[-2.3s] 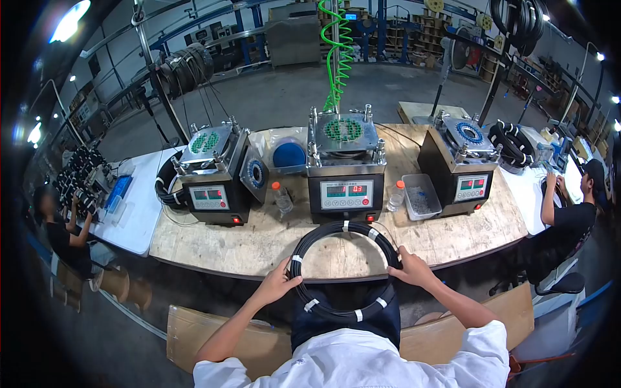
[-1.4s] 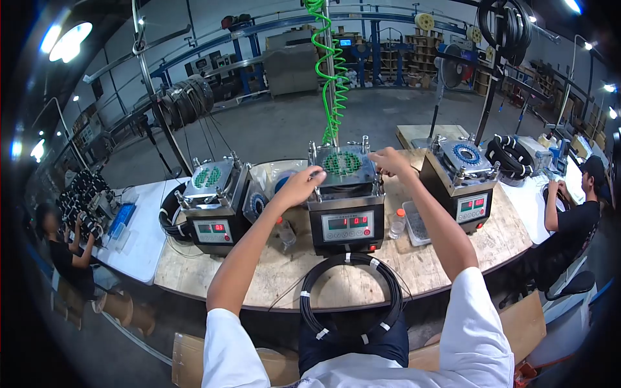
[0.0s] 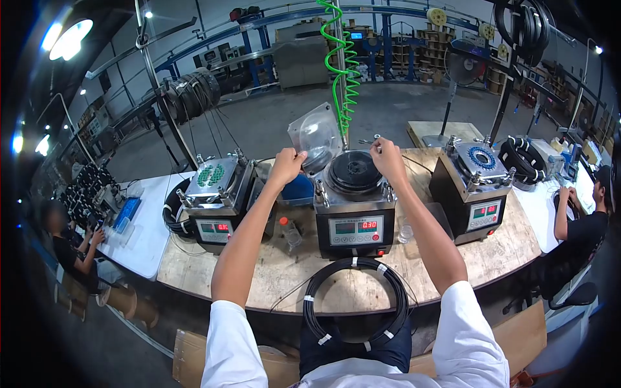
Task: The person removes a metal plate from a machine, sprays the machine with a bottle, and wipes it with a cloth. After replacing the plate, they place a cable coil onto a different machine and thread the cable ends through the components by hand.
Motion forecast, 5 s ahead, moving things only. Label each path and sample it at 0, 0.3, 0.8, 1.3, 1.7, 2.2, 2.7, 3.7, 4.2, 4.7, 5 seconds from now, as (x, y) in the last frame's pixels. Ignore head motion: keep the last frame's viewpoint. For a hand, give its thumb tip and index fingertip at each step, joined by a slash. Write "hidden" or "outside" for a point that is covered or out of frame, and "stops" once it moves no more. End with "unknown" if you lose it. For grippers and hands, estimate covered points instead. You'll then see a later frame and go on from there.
metal spray gun on green hose: hidden hidden hidden (348, 128) (383, 129) (368, 139) (379, 139) (375, 138) (403, 156) (398, 160) (391, 156)
dark round polishing disc: (353, 170) (353, 170) (353, 170) (353, 170) (353, 170) (353, 170) (353, 170) (353, 170) (364, 171) (364, 170) (346, 149)
left hand: (306, 152)/(294, 165) (299, 148)/(290, 152) (317, 164)/(312, 144) (314, 167)/(310, 144) (329, 168)/(316, 152) (339, 175)/(318, 157) (338, 174)/(319, 163) (327, 170)/(316, 164) (362, 188)/(351, 174) (364, 177)/(376, 161) (338, 153)/(350, 142)
right hand: (371, 149)/(373, 148) (368, 153)/(370, 150) (349, 144)/(346, 127) (344, 117)/(347, 113) (388, 92)/(381, 102) (366, 99)/(368, 107) (380, 109)/(379, 118) (407, 111)/(393, 115) (412, 114)/(398, 123) (410, 118)/(397, 130) (398, 114)/(390, 129)

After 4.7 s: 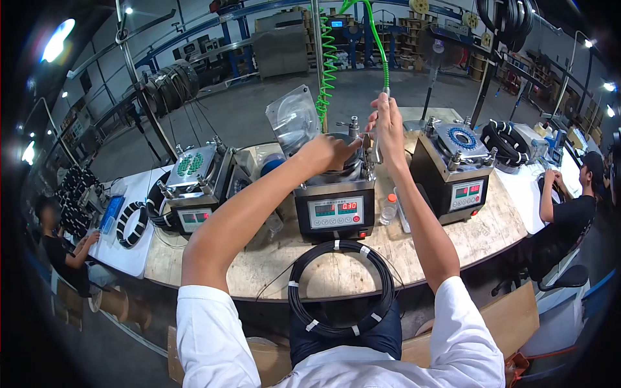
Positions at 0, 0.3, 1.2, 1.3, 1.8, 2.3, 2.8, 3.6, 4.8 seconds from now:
metal spray gun on green hose: (375, 138) (367, 134) (355, 96) (346, 96) (332, 115) hidden hidden hidden hidden
clear bottle with orange cap: (388, 210) (388, 210) (388, 210) (388, 210) (388, 210) (388, 210) (388, 210) (354, 142) (322, 145)
dark round polishing disc: (342, 150) (322, 130) (337, 148) (337, 147) (333, 152) stops
left hand: (341, 158)/(353, 141) (314, 134)/(325, 122) (325, 167)/(336, 158) (325, 163)/(334, 151) (318, 155)/(324, 144) (311, 142)/(316, 139) (294, 155)/(296, 135) (295, 159)/(282, 137) (296, 158)/(280, 139)
right hand: (385, 96)/(373, 109) (373, 92)/(366, 107) (359, 58)/(359, 68) (346, 58)/(347, 66) (325, 110)/(331, 109) (348, 113)/(345, 106) (396, 217)/(398, 196) (372, 144)/(359, 128) (331, 139)/(322, 133)

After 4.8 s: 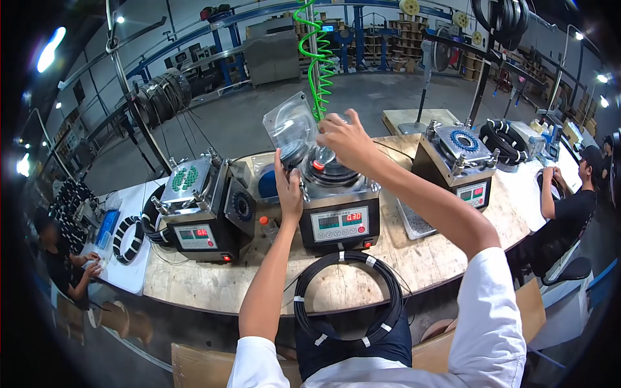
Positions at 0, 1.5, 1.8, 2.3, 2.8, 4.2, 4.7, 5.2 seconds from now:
black cable coil with white tape: (348, 299) (348, 299) (348, 299) (348, 299) (348, 299) (348, 299) (348, 299) (370, 298)
square metal plate with green connectors: (291, 127) (306, 131) (331, 129) (330, 148) (330, 158) stops
clear bottle with orange cap: (325, 155) (392, 215) stops
left hand: (297, 170)/(279, 150) (298, 152)/(292, 145) (314, 153)/(304, 111) (305, 155)/(295, 141) (304, 163)/(295, 153) (305, 160)/(307, 123) (291, 243)/(284, 225) (327, 294)/(313, 284)
right hand: (334, 149)/(324, 143) (330, 113)/(323, 119) (356, 124)/(356, 115) (357, 142)/(359, 130) (355, 150)/(355, 145) (352, 151)/(340, 128) (393, 231)/(398, 232) (409, 289)/(419, 277)

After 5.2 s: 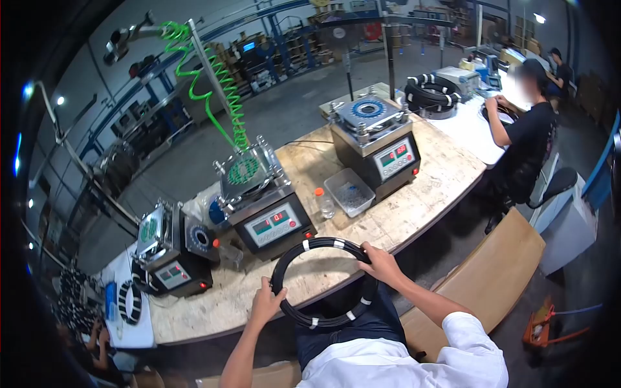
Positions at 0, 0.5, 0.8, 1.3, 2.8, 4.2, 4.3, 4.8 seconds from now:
black cable coil with white tape: (324, 282) (392, 205) (397, 142) (387, 134) (395, 131) (387, 133) stops
left hand: (286, 289)/(271, 284) (347, 198)/(336, 199) (348, 140)/(344, 145) (345, 143)/(341, 148) (379, 173)/(376, 167) (351, 94)/(348, 97) stops
right hand: (358, 263)/(364, 250) (439, 174)/(437, 174) (431, 112)/(428, 114) (414, 105)/(410, 107) (451, 137)/(448, 137) (365, 96)/(367, 97) (366, 96)/(368, 97) (361, 98)/(367, 96)

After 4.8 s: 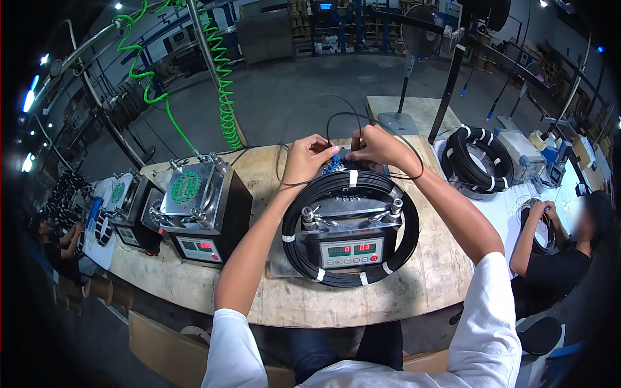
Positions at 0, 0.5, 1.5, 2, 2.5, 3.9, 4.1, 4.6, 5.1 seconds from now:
left hand: (338, 150)/(332, 151) (338, 149)/(333, 148) (336, 155)/(330, 150) (338, 161)/(330, 157) (303, 179)/(313, 170) (295, 238)/(283, 223) (295, 238)/(281, 224) (289, 208)/(290, 204) (287, 220)/(291, 211)
right hand: (348, 156)/(361, 155) (347, 161)/(360, 155) (366, 157)/(362, 157) (358, 161)/(361, 157) (398, 177)/(389, 164) (383, 133)/(380, 145) (381, 123)/(374, 135) (387, 131)/(384, 130) (379, 129)/(380, 127)

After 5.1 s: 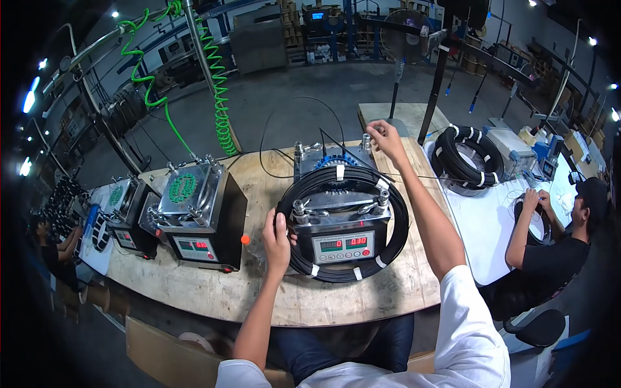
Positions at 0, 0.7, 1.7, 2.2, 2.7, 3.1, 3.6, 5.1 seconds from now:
left hand: (279, 214)/(284, 207) (290, 191)/(295, 181) (324, 145)/(322, 148) (290, 133)/(294, 143) (288, 138)/(286, 136) (283, 144)/(279, 137) (301, 218)/(282, 205) (285, 222)/(282, 220)
right hand: (366, 128)/(368, 127) (367, 131)/(363, 127) (398, 202)/(398, 187) (400, 208)/(400, 195) (401, 211)/(402, 197) (403, 209)/(404, 194) (401, 210)/(401, 196) (387, 201)/(396, 179)

